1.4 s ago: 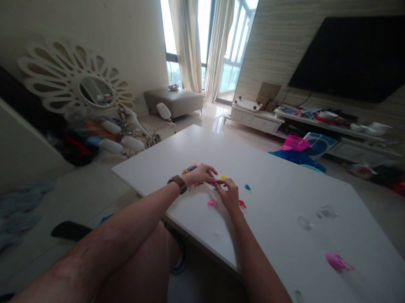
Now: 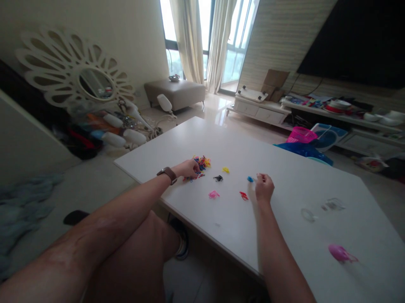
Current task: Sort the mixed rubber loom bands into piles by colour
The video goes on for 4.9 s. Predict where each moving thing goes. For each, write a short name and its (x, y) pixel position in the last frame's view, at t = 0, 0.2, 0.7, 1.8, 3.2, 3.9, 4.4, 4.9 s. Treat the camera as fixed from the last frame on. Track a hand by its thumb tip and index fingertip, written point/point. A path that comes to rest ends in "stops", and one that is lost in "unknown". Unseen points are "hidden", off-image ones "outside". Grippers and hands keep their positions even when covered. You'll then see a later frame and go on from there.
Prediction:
red loom band: hidden hidden hidden hidden hidden (220, 179) (231, 178) (242, 192)
left hand: (196, 178)/(199, 176) (198, 176)/(199, 174) (200, 173)/(201, 171) (195, 170)/(196, 171) (194, 173)/(196, 174) (218, 179)/(219, 179) stops
right hand: (260, 174)/(257, 176) (261, 174)/(257, 176) (260, 173)/(257, 177) (260, 174)/(256, 177) (258, 175)/(255, 177) (221, 183)/(220, 180) (233, 179)/(233, 178) (243, 190)/(242, 186)

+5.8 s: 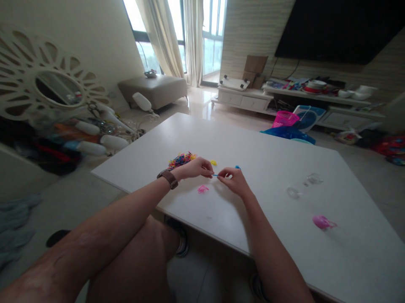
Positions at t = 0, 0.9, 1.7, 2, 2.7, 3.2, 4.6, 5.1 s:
blue loom band: (215, 175) (239, 167) hidden hidden hidden hidden hidden hidden
left hand: (214, 175)/(212, 175) (212, 162)/(211, 161) (183, 148)/(185, 148) (184, 161)/(186, 159) (182, 158)/(183, 156) (183, 158)/(185, 157) (198, 157)/(195, 156) (219, 165)/(217, 164)
right hand: (219, 176)/(219, 178) (241, 167)/(241, 168) (241, 167)/(240, 164) (242, 167)/(242, 164) (242, 168)/(241, 166) (242, 168)/(241, 167) (235, 165)/(234, 165) (219, 170)/(217, 171)

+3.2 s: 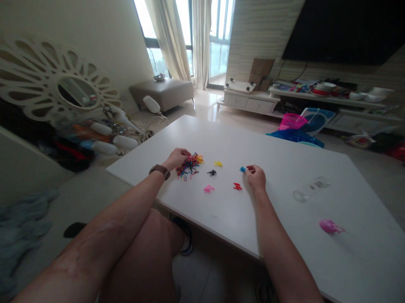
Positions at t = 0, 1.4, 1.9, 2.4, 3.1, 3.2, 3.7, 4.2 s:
pink loom band: hidden hidden (222, 168) (221, 173) (213, 179) hidden hidden hidden
left hand: (190, 159)/(192, 158) (204, 159)/(201, 157) (225, 167)/(223, 165) (221, 164)/(217, 163) (210, 180)/(212, 176) (210, 184)/(213, 180) (199, 167)/(200, 166) (194, 172)/(197, 169)
right hand: (247, 170)/(246, 169) (240, 167)/(240, 167) (225, 171)/(223, 172) (222, 174)/(220, 176) (216, 179)/(214, 180) (223, 173)/(221, 175) (229, 169)/(227, 171) (229, 169)/(227, 171)

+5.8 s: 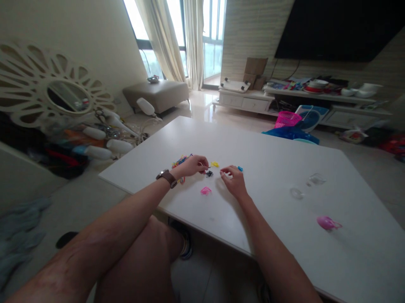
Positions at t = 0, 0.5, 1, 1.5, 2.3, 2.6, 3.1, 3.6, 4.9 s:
left hand: (209, 169)/(207, 169) (220, 175)/(220, 170) (220, 173)/(220, 169) (222, 172)/(218, 171) (222, 168)/(217, 168) (222, 170)/(217, 169) (222, 170)/(220, 170) (223, 171)/(221, 171) (225, 173)/(223, 174)

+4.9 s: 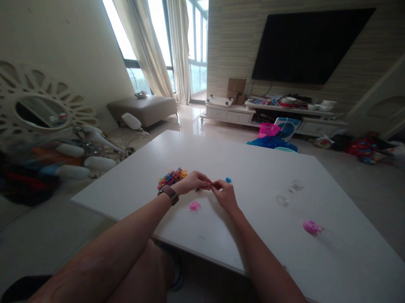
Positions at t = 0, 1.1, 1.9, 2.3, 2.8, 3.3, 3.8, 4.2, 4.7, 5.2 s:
red loom band: hidden hidden hidden hidden (230, 185) (232, 194) (226, 197) hidden hidden hidden
left hand: (214, 185)/(212, 187) (198, 175)/(199, 173) (196, 176)/(199, 175) (198, 177)/(200, 176) (231, 186)/(229, 184) (229, 200)/(232, 194) (228, 186)/(224, 182) (234, 186)/(228, 183) (202, 166)/(202, 165) (171, 169)/(171, 167)
right hand: (211, 186)/(210, 188) (201, 189)/(201, 191) (206, 178)/(205, 179) (205, 172)/(203, 173) (228, 185)/(230, 185) (232, 194)/(232, 194) (229, 192)/(227, 194) (229, 190)/(228, 190) (233, 180)/(233, 181) (248, 186)/(247, 186)

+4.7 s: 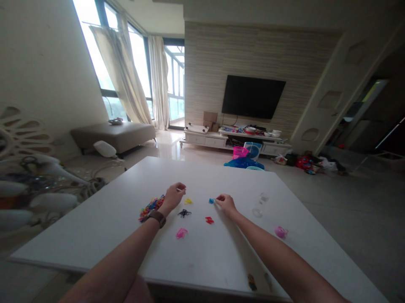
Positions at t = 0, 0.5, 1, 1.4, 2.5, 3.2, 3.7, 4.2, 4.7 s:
small bunch of mixed loom bands: hidden hidden hidden hidden (152, 198) (172, 203) (213, 230) (221, 233) (220, 229)
left hand: (186, 190)/(186, 189) (154, 198)/(154, 196) (158, 210)/(156, 207) (160, 201)/(157, 201) (153, 196)/(154, 191) (175, 199)/(179, 196) (222, 212)/(223, 233) (228, 210)/(228, 237) (229, 212)/(228, 231)
right hand: (216, 201)/(216, 201) (228, 204)/(228, 204) (230, 222)/(227, 221) (232, 228)/(229, 228) (230, 237)/(227, 238) (229, 238)/(226, 240) (224, 228)/(220, 227) (227, 229)/(221, 230) (228, 226)/(227, 228)

